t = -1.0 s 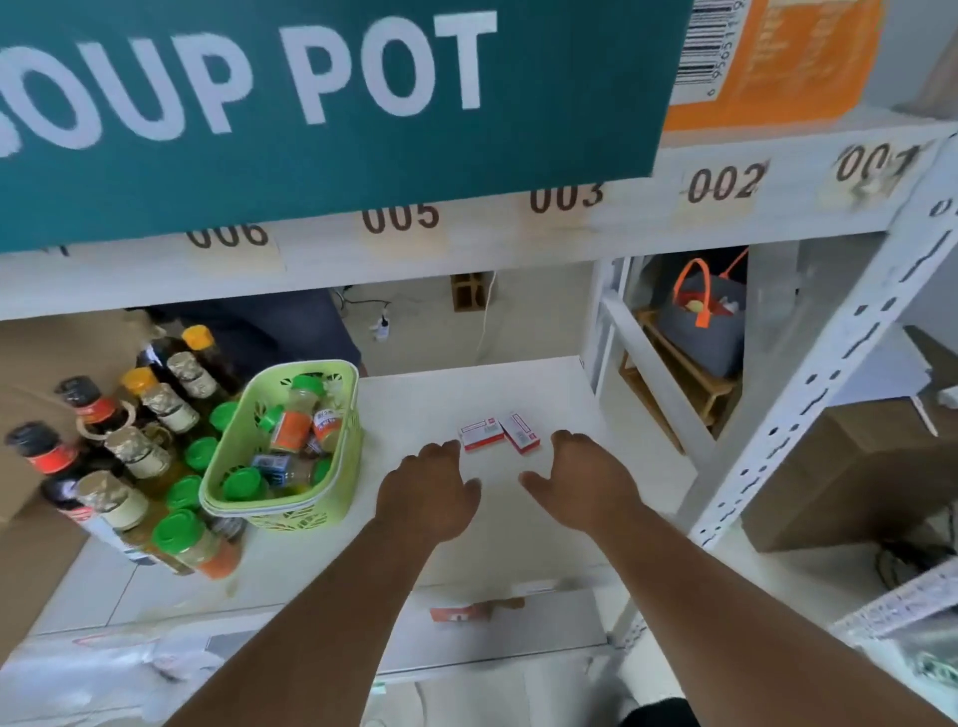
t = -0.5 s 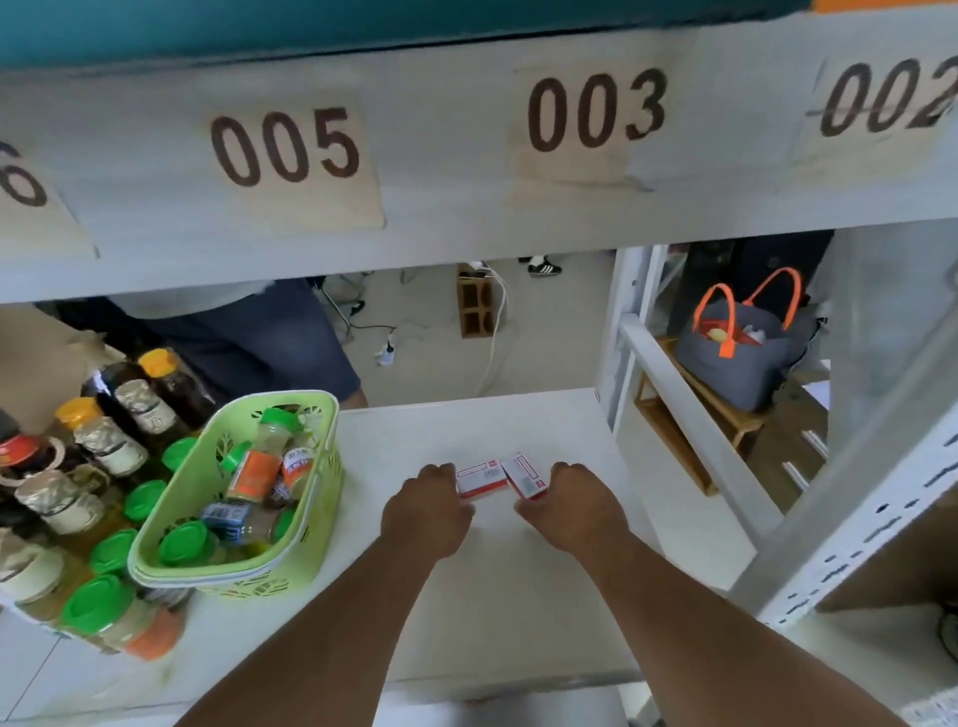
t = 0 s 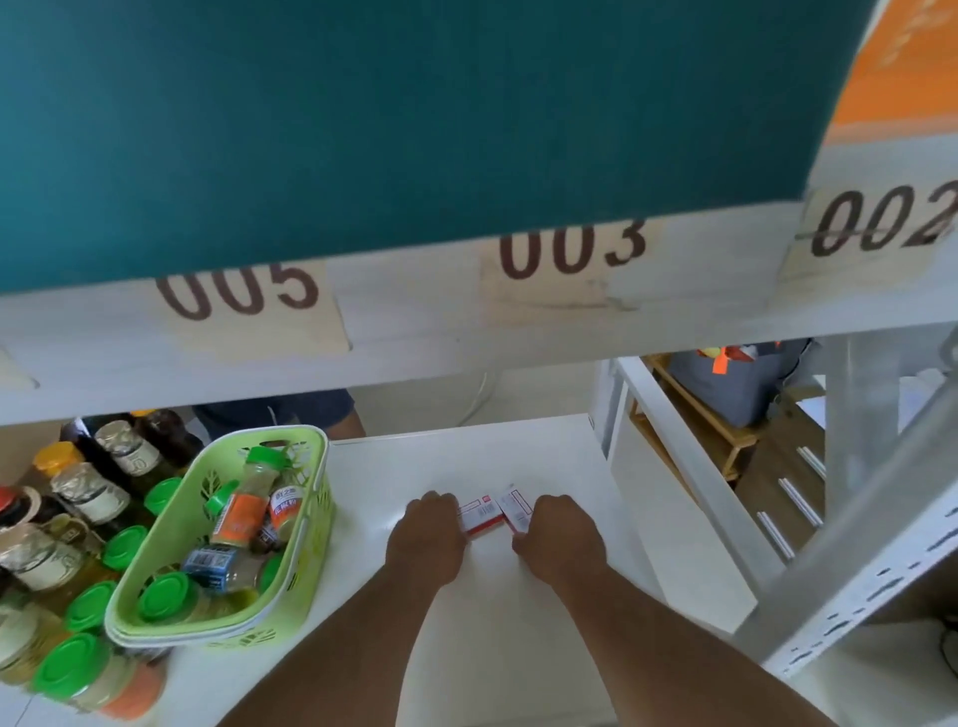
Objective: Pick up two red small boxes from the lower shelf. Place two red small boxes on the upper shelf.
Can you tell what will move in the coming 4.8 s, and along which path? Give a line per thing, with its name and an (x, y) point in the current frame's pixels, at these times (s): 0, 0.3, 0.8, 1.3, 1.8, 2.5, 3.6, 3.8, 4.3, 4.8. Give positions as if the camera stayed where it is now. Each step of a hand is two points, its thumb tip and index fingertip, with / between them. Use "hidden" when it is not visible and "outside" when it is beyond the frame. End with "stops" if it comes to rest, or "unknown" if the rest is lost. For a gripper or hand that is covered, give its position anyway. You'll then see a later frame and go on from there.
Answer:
small red and white box: (481, 514) (467, 512) (452, 543) (485, 617) outside hidden hidden hidden hidden hidden
small red and white box: (516, 508) (518, 508) (521, 525) (612, 599) outside hidden hidden hidden hidden hidden
left hand: (465, 530)/(456, 511) (457, 525)/(443, 505) (439, 554)/(427, 513) (465, 639)/(446, 568) outside unknown
right hand: (518, 527)/(536, 514) (514, 526)/(539, 511) (522, 555)/(544, 526) (630, 643)/(643, 608) outside unknown

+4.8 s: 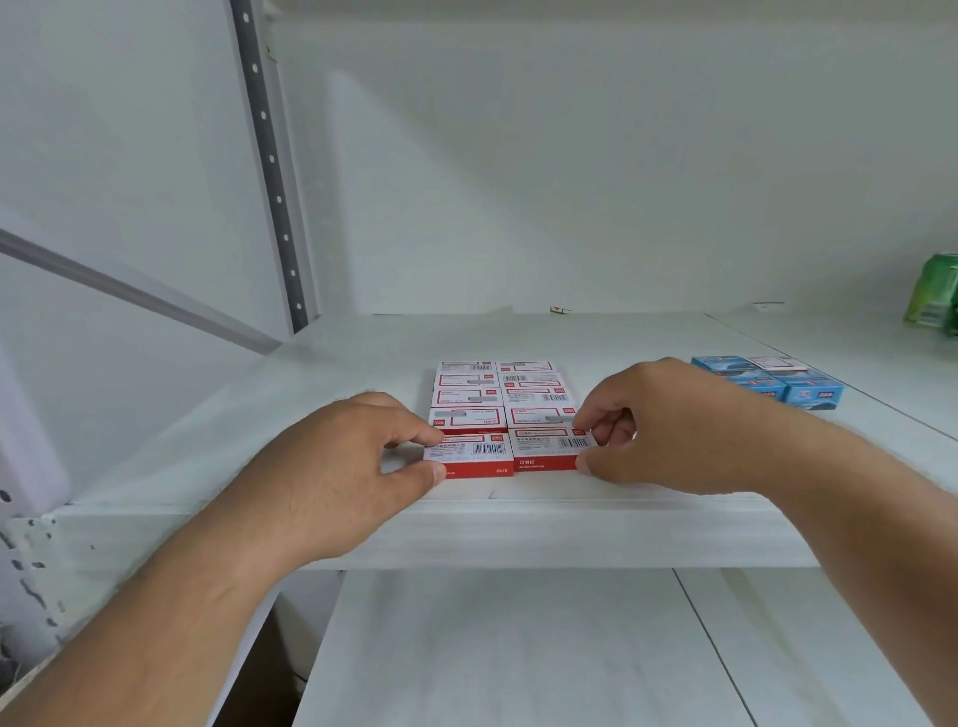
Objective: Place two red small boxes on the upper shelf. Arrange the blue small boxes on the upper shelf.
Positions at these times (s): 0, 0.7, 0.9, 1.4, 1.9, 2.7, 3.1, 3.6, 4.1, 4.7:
small red and white box: (549, 448) (549, 448) (552, 446) (551, 445) (551, 442) (587, 434) stops
left hand: (447, 460)/(453, 429) (451, 453)/(455, 415) (446, 452)/(457, 421) (446, 446)/(461, 423) (447, 443)/(461, 416) (685, 442)/(660, 345) (825, 398)/(777, 326) (769, 405)/(713, 340) (746, 405)/(726, 360) (773, 392)/(756, 362)
right hand: (576, 452)/(573, 432) (568, 456)/(568, 424) (567, 455)/(569, 410) (566, 451)/(561, 430) (566, 449)/(558, 426) (767, 449)/(754, 380) (901, 408)/(874, 349) (844, 403)/(800, 339) (832, 399)/(795, 369) (839, 391)/(810, 352)

